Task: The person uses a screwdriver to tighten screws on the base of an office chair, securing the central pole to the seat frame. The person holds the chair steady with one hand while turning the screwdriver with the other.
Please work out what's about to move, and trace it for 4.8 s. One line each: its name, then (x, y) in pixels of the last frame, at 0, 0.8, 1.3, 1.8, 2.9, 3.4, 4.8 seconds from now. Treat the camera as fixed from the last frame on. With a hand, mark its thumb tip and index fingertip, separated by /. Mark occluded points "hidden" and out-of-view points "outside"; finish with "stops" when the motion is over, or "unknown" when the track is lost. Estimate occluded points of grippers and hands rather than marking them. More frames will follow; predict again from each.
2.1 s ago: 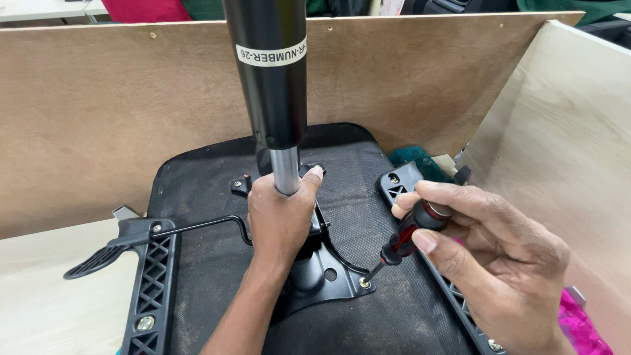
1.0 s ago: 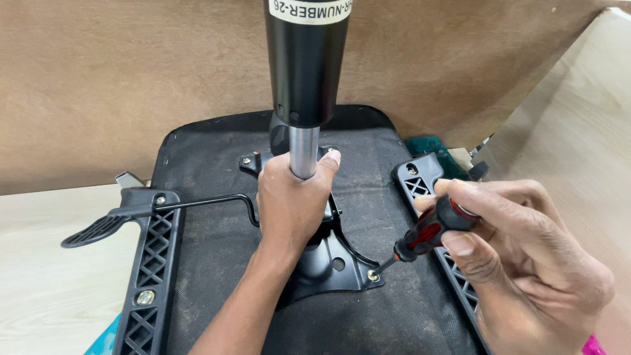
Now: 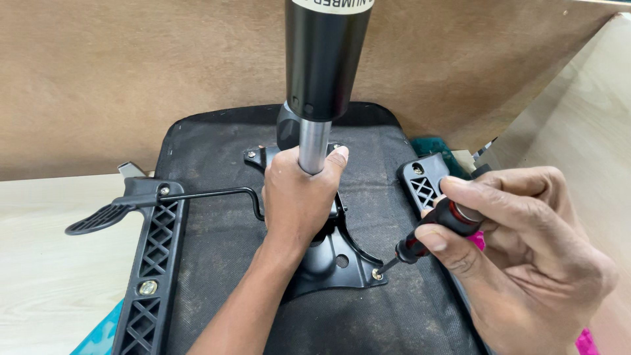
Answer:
red and black screwdriver: (424, 239) (435, 233) (458, 254) (434, 236) (417, 241) (421, 245) (418, 233)
left hand: (342, 151)/(328, 187) (344, 150)/(328, 185) (343, 151)/(326, 187) (340, 149)/(325, 185) (329, 167)/(324, 193) (329, 163)/(326, 183) (332, 163)/(327, 184)
right hand: (427, 226)/(461, 183) (469, 218)/(462, 176) (479, 234)/(483, 224) (454, 195)/(436, 169) (410, 225)/(441, 176) (428, 222)/(461, 175) (430, 223)/(451, 173)

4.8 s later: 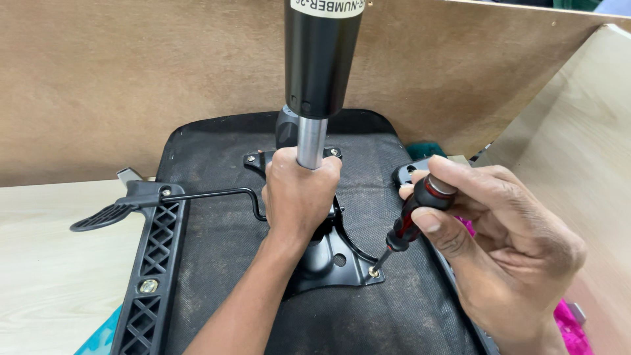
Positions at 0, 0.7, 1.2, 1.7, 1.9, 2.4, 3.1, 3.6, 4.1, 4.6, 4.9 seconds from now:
red and black screwdriver: (410, 221) (425, 230) (422, 226) (431, 224) (432, 220) (433, 226) (420, 228) (420, 229) (417, 226) (410, 225) (418, 233)
right hand: (421, 211)/(439, 163) (464, 217)/(465, 181) (449, 213)/(469, 175) (454, 201)/(481, 176) (465, 196)/(483, 158) (458, 194)/(480, 158) (432, 210)/(459, 172) (412, 228)/(453, 183) (419, 227)/(448, 179) (428, 221)/(440, 181) (425, 217)/(466, 192)

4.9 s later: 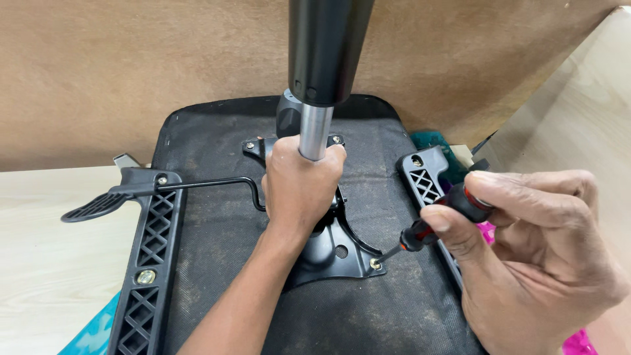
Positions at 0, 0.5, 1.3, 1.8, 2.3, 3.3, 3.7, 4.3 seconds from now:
red and black screwdriver: (429, 227) (430, 221) (422, 218) (428, 221) (432, 221) (429, 221) (430, 219) (419, 218)
right hand: (436, 209)/(484, 184) (436, 218)/(484, 182) (423, 219)/(465, 178) (427, 221)/(471, 179) (449, 218)/(476, 178) (450, 214)/(476, 185) (426, 210)/(471, 174) (440, 198)/(450, 159)

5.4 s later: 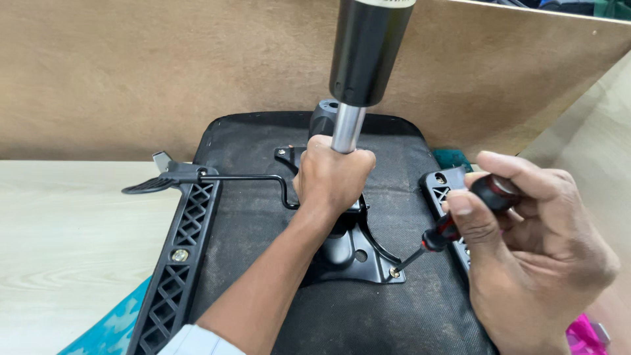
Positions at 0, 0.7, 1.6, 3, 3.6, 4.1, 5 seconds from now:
red and black screwdriver: (450, 225) (457, 228) (450, 220) (447, 226) (443, 229) (436, 229) (448, 224)
right hand: (455, 195)/(487, 161) (457, 214)/(495, 157) (443, 215)/(506, 174) (460, 211)/(497, 172) (451, 219)/(488, 177) (440, 218)/(480, 180) (471, 212)/(486, 178)

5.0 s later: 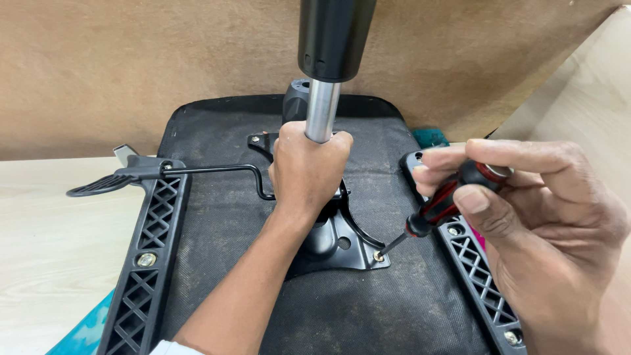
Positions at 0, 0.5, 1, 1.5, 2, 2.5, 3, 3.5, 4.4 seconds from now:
red and black screwdriver: (439, 206) (436, 200) (435, 206) (440, 211) (434, 207) (434, 208) (457, 232) (441, 207) (448, 224)
right hand: (464, 191)/(478, 152) (461, 176)/(492, 127) (450, 177)/(487, 150) (446, 198)/(499, 160) (444, 190)/(476, 147) (449, 179)/(461, 137) (479, 241)/(481, 222) (472, 166)/(444, 147) (531, 214)/(444, 213)

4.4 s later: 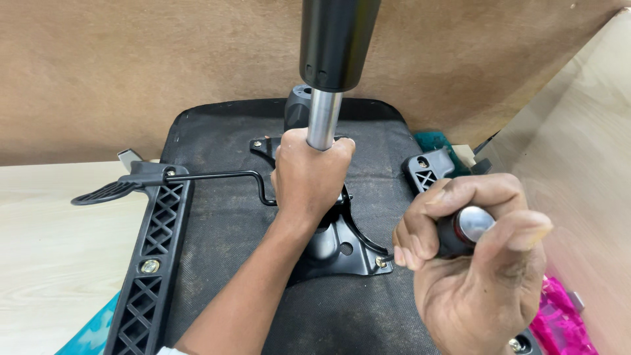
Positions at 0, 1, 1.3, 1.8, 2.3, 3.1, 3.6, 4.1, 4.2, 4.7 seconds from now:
red and black screwdriver: (449, 237) (432, 216) (436, 217) (441, 206) (430, 210) (435, 236) (450, 223) (441, 215) (443, 216) (437, 216)
right hand: (534, 228)/(445, 224) (497, 184)/(477, 170) (427, 194)/(465, 166) (458, 169)/(468, 137) (420, 187)/(445, 151) (425, 213)/(447, 213) (468, 211)/(478, 204) (461, 167)/(476, 141) (455, 170)/(483, 135) (445, 192)/(485, 139)

